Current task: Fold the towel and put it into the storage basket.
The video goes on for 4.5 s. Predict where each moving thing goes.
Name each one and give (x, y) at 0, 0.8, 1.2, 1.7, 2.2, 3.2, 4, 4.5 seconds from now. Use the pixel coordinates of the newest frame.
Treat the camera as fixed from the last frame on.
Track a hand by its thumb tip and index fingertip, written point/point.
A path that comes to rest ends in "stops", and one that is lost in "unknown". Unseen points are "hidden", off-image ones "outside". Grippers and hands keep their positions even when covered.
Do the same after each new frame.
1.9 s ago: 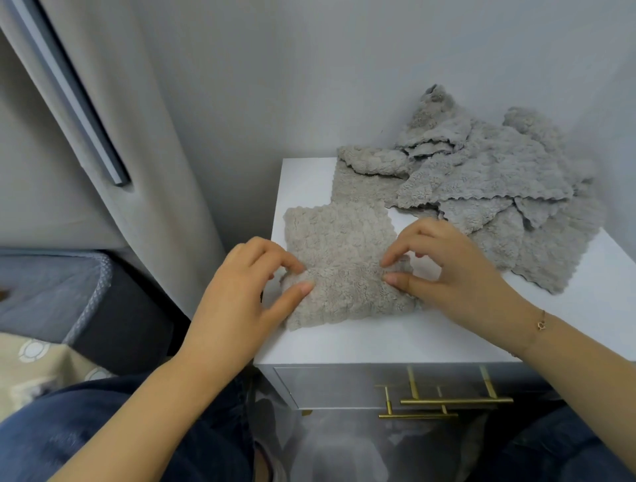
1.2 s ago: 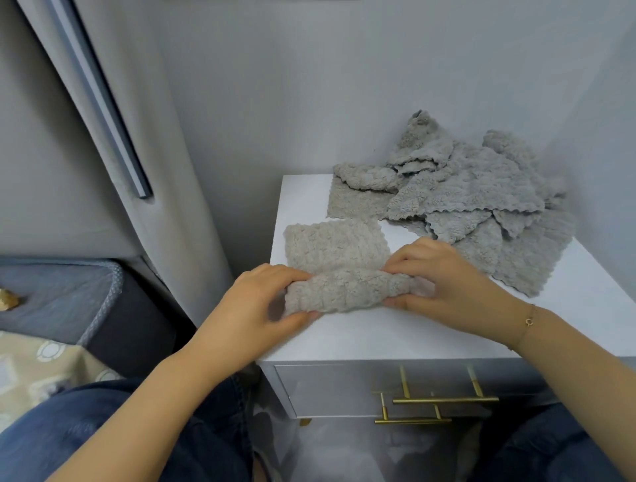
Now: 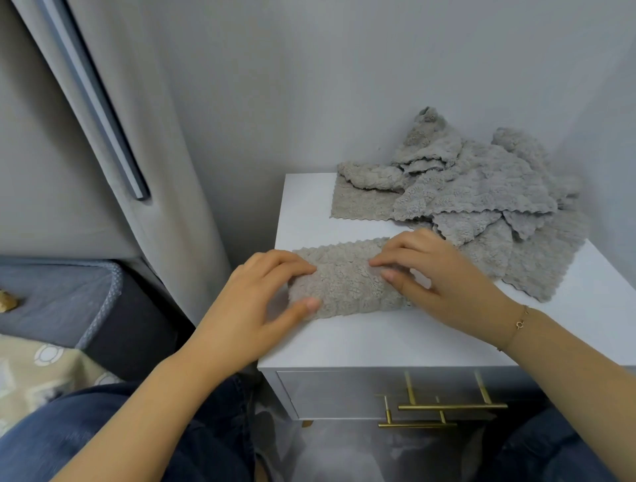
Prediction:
gray textured towel: (346, 279) (335, 261) (336, 254) (366, 255) (475, 296) hidden outside outside
left hand: (317, 299)/(317, 271) (309, 259)/(291, 277) (329, 272)/(321, 240) (350, 290)/(344, 264) (464, 348)/(449, 292) outside outside outside
right hand: (381, 271)/(369, 263) (356, 235)/(382, 250) (348, 227)/(382, 241) (381, 264)/(370, 256) (481, 262)/(470, 252) unknown

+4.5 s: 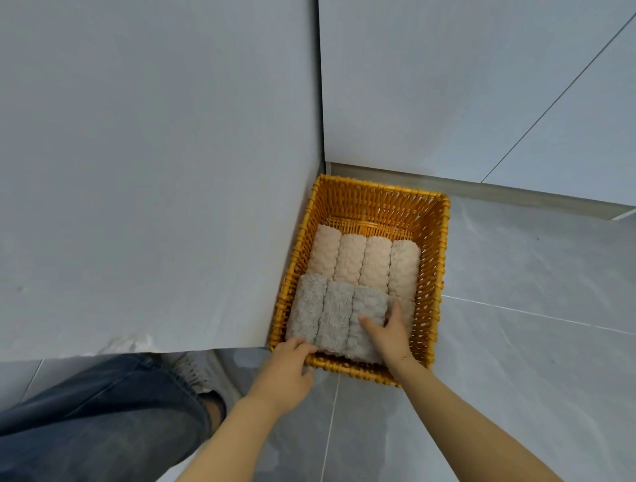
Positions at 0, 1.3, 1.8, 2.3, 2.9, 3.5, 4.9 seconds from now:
left hand: (310, 359)/(319, 337) (298, 351)/(309, 341) unknown
right hand: (356, 312)/(384, 297) (352, 329)/(339, 311) outside unknown

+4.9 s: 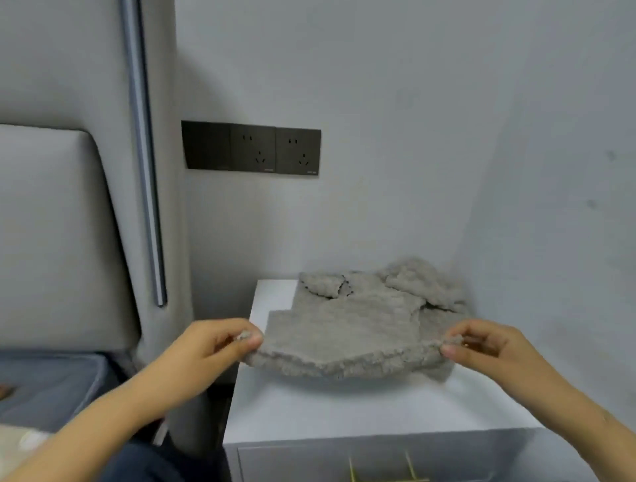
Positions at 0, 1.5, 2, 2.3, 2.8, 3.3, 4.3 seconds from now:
gray textured towel: (350, 336) (326, 381) (333, 376) (340, 350) (288, 347) (286, 353) (285, 344)
left hand: (263, 331)/(262, 354) (270, 335)/(263, 337) (278, 349)/(266, 343) (296, 370)/(284, 376) (252, 364)/(242, 344) (254, 382)/(247, 376) (259, 408)/(262, 406)
right hand: (442, 354)/(439, 353) (383, 338)/(395, 342) (387, 330)/(395, 330) (373, 273)/(371, 273) (272, 280)/(274, 277) (259, 290)/(260, 283) (314, 405)/(298, 397)

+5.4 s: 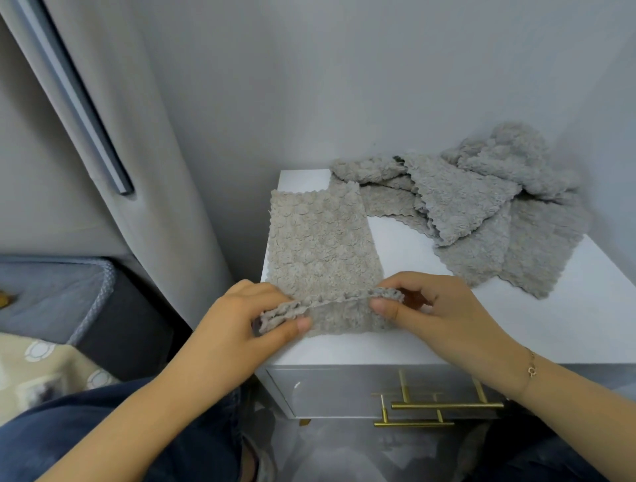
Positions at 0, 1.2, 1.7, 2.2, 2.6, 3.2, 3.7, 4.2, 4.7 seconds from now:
gray textured towel: (323, 263) (322, 263) (318, 269) (316, 254) (313, 252) (318, 260) (321, 264) (323, 259) (318, 257)
left hand: (310, 324)/(298, 332) (305, 339)/(307, 286) (303, 329)/(302, 309) (286, 275)/(265, 305) (286, 278)/(262, 281) (301, 305)/(298, 270) (298, 297)/(289, 269) (287, 254)/(257, 295) (291, 274)/(290, 248)
right hand: (375, 304)/(373, 299) (362, 324)/(355, 281) (361, 291)/(376, 296) (356, 251)/(392, 275) (351, 243)/(362, 238) (356, 289)/(351, 258) (354, 269)/(394, 279) (351, 236)/(403, 264) (345, 250)/(357, 245)

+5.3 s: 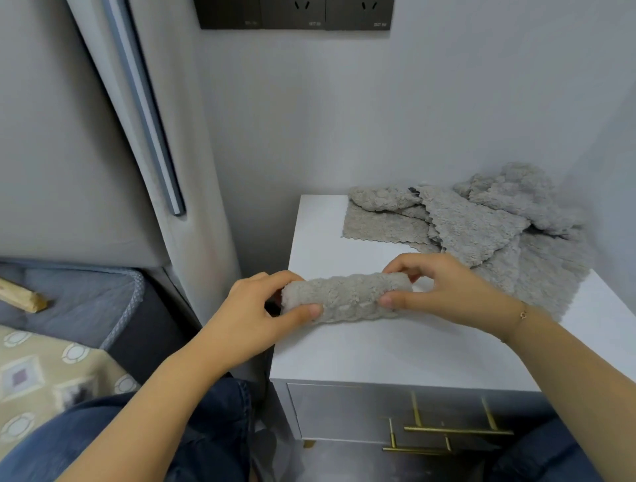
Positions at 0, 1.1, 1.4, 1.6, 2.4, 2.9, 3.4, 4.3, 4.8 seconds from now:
gray textured towel: (346, 297) (381, 276) (450, 306) (521, 332) hidden hidden outside outside outside
left hand: (324, 307)/(314, 298) (356, 268)/(349, 261) (417, 282)/(403, 270) (487, 286)/(464, 274) unknown
right hand: (381, 300)/(381, 288) (392, 285)/(379, 247) (440, 309)/(411, 274) (509, 317)/(472, 295) unknown

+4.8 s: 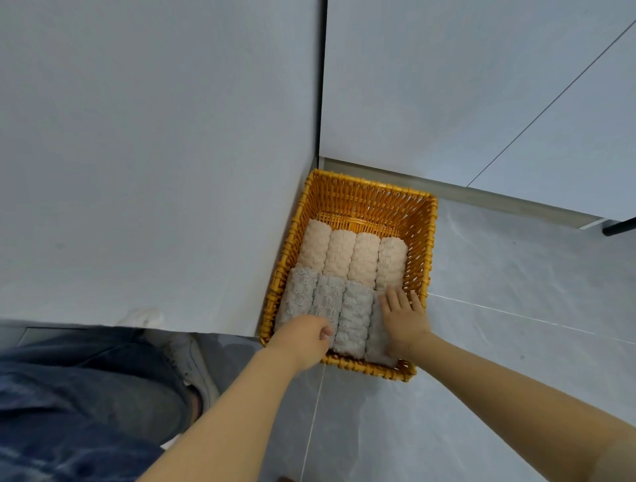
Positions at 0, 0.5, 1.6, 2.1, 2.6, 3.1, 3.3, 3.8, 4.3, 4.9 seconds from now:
left hand: (323, 333)/(331, 329) (309, 351)/(309, 326) (313, 321)/(315, 308) (153, 405)/(164, 382) unknown
right hand: (384, 338)/(382, 285) (365, 345)/(361, 293) (361, 300)/(352, 289) (282, 357)/(262, 332) unknown

